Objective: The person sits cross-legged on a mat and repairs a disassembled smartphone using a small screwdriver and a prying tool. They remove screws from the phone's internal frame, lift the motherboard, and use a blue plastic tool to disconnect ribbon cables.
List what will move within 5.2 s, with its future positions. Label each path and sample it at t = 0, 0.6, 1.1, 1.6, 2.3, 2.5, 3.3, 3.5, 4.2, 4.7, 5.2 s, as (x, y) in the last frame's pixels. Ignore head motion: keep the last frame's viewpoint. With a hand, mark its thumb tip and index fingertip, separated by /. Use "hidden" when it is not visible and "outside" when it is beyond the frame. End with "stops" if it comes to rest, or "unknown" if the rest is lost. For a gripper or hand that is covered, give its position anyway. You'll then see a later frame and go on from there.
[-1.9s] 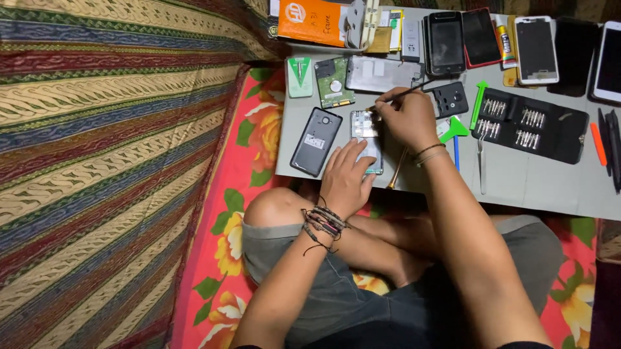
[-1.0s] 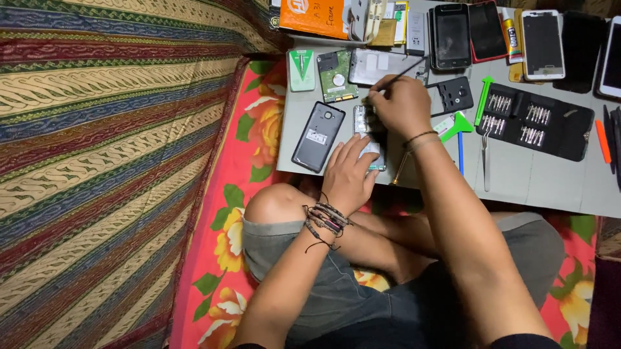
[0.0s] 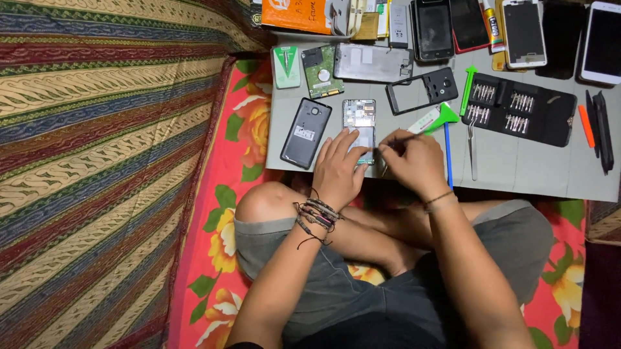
thin dark paintbrush: (406, 140) (397, 161) (375, 130) (375, 96) (376, 57) (386, 78) (395, 116) (405, 126) (408, 116) (391, 107) (431, 112)
left hand: (366, 164)/(366, 149) (346, 154)/(353, 142) (324, 151)/(318, 139) (340, 158)/(317, 127) (339, 157)/(317, 126) (340, 157)/(319, 126) (355, 167)/(351, 152) stops
right hand: (385, 151)/(385, 148) (371, 171)/(374, 166) (351, 149)/(352, 145) (354, 114)/(354, 111) (356, 84)/(364, 87) (370, 91)/(374, 93) (372, 120)/(370, 112) (378, 132)/(376, 122) (385, 131)/(386, 125) (370, 113)/(370, 110) (407, 115)/(407, 114)

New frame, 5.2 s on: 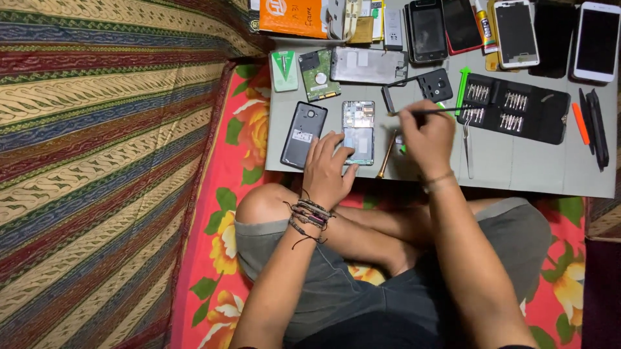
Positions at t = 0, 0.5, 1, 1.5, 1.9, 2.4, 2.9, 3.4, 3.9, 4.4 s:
thin dark paintbrush: (427, 111) (421, 161) (381, 142) (377, 141) (377, 150) (397, 153) (404, 139) stops
blue plastic spudger: (443, 151) (443, 151) (443, 151) (443, 151) (443, 151) (443, 151) (452, 156) (419, 159) (402, 142) (404, 139)
small gold screwdriver: (388, 154) (388, 154) (388, 154) (392, 149) (409, 149) (413, 153) (413, 153) (413, 153) (413, 153) hidden
green wide-head plastic pry tool: (430, 123) (430, 123) (430, 123) (430, 123) (435, 130) stops
left hand: (356, 164)/(351, 152) (373, 179)/(372, 164) (375, 180)/(378, 168) (369, 170)/(369, 164) (372, 171)/(372, 157) (393, 177)/(402, 154) (378, 172)/(380, 157) (366, 165)/(363, 155) (358, 170)/(361, 148) (363, 164)/(360, 144)
right hand: (403, 115)/(404, 114) (411, 177)/(406, 158) (387, 173)/(387, 148) (380, 176)/(386, 156) (400, 172)/(401, 156) (417, 173)/(422, 160) (441, 182)/(451, 159) (404, 190)/(422, 167) (391, 169)/(390, 162) (389, 149)/(390, 146)

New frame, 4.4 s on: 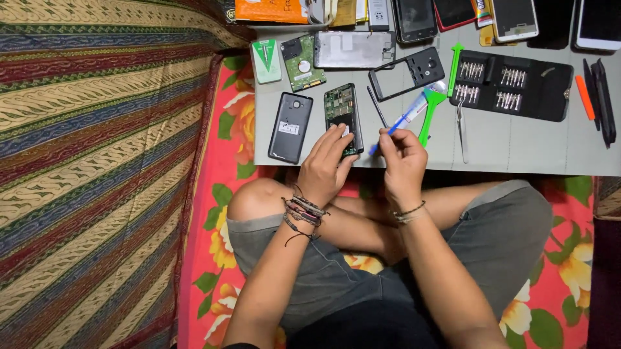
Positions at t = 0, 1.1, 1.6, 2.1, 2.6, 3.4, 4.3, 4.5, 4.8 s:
thin dark paintbrush: (384, 121) (384, 121) (384, 121) (382, 127) (389, 125) (385, 136) hidden hidden hidden
blue plastic spudger: (398, 126) (397, 126) (395, 129) (399, 126) (400, 122) (394, 120) (379, 112) (387, 109) (392, 118)
left hand: (356, 154)/(352, 133) (345, 144)/(338, 125) (347, 145)/(340, 126) (347, 145)/(341, 127) (360, 149)/(353, 134) (339, 143)/(335, 128) (361, 151)/(355, 139) (360, 151)/(349, 133) (327, 139)/(319, 121)
right hand: (384, 137)/(385, 133) (380, 137)/(374, 137) (381, 140)/(373, 138) (383, 138)/(376, 135) (389, 131)/(380, 130) (382, 129)/(374, 130) (360, 132)/(360, 133) (367, 129)/(364, 130) (369, 139)/(367, 138)

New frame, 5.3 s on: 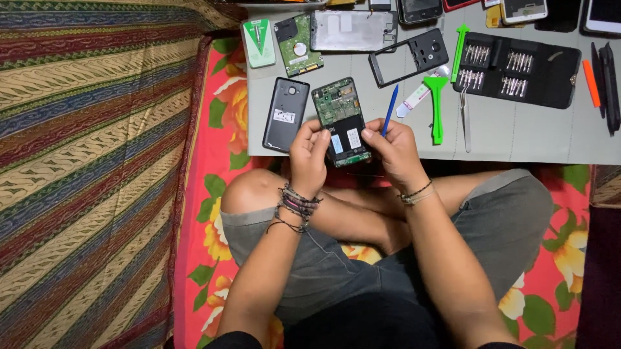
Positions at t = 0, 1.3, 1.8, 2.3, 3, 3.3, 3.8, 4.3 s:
opened smartphone with exposed circuit board: (342, 122) (354, 201) (358, 207) (359, 209) (356, 206) (355, 201) (355, 206) (358, 211)
blue plastic spudger: (389, 114) (433, 183) (444, 192) (443, 191) (437, 205) (421, 222) (411, 234) (418, 241)
left hand: (326, 131)/(331, 122) (344, 190)/(365, 155) (346, 194)/(372, 163) (347, 196)/(370, 166) (358, 205)/(370, 167) (363, 207)/(368, 164) (367, 215)/(374, 176) (372, 217)/(376, 174)
right hand: (366, 131)/(363, 134) (393, 198)/(394, 194) (396, 210)/(402, 201) (392, 207)/(400, 198) (389, 206)/(394, 192) (379, 206)/(386, 186) (379, 204)/(388, 198) (377, 200)/(384, 197)

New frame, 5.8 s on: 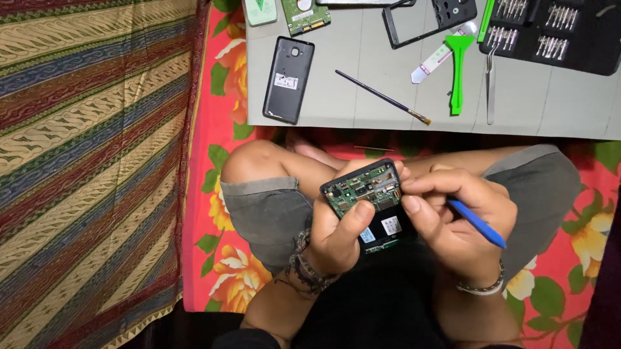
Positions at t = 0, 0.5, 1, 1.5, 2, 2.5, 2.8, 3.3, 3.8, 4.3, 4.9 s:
opened smartphone with exposed circuit board: (369, 206) (372, 208) (375, 215) (375, 215) (372, 206) (377, 206) (375, 205) (361, 199) (336, 191) (344, 195) (335, 191)
blue plastic spudger: (464, 213) (460, 215) (462, 207) (461, 201) (459, 194) (462, 200) (466, 197) (436, 185) (407, 190) (406, 191) (402, 198)
left hand: (369, 207)/(389, 162) (366, 198)/(394, 161) (362, 186)/(397, 169) (362, 183)/(400, 170) (370, 196)/(393, 166) (380, 205)/(395, 163) (377, 203)/(393, 162) (346, 183)/(374, 147) (311, 176)/(334, 138) (319, 168)/(351, 133) (321, 186)/(332, 138)
right hand: (407, 200)/(413, 187) (408, 204)/(414, 193) (410, 206)/(415, 188) (408, 202)/(415, 184) (408, 199)/(417, 183) (408, 192)/(419, 182) (409, 190)/(419, 182) (437, 198)/(431, 178) (419, 206)/(415, 178) (418, 207)/(416, 185) (415, 215)/(414, 197)

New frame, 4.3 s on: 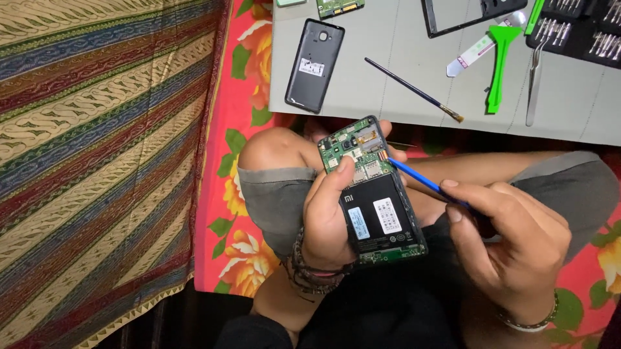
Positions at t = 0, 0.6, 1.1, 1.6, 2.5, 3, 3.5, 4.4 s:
opened smartphone with exposed circuit board: (373, 190) (365, 186) (361, 187) (358, 182) (368, 188) (365, 192) stops
blue plastic spudger: (439, 190) (434, 197) (428, 196) (425, 196) (459, 237) (451, 240) (422, 246) (431, 238)
left hand: (348, 160)/(384, 125) (350, 179)/(364, 129) (353, 188)/(356, 133) (355, 190)/(365, 141) (352, 179)/(360, 127) (341, 189)/(354, 157) (350, 193)/(355, 140) (355, 195)/(352, 134)
right hand: (450, 207)/(452, 184) (447, 216)/(447, 197) (441, 210)/(441, 193) (437, 213)/(433, 193) (426, 218)/(430, 213) (418, 220)/(424, 215) (391, 244)/(399, 228) (404, 234)/(408, 216)

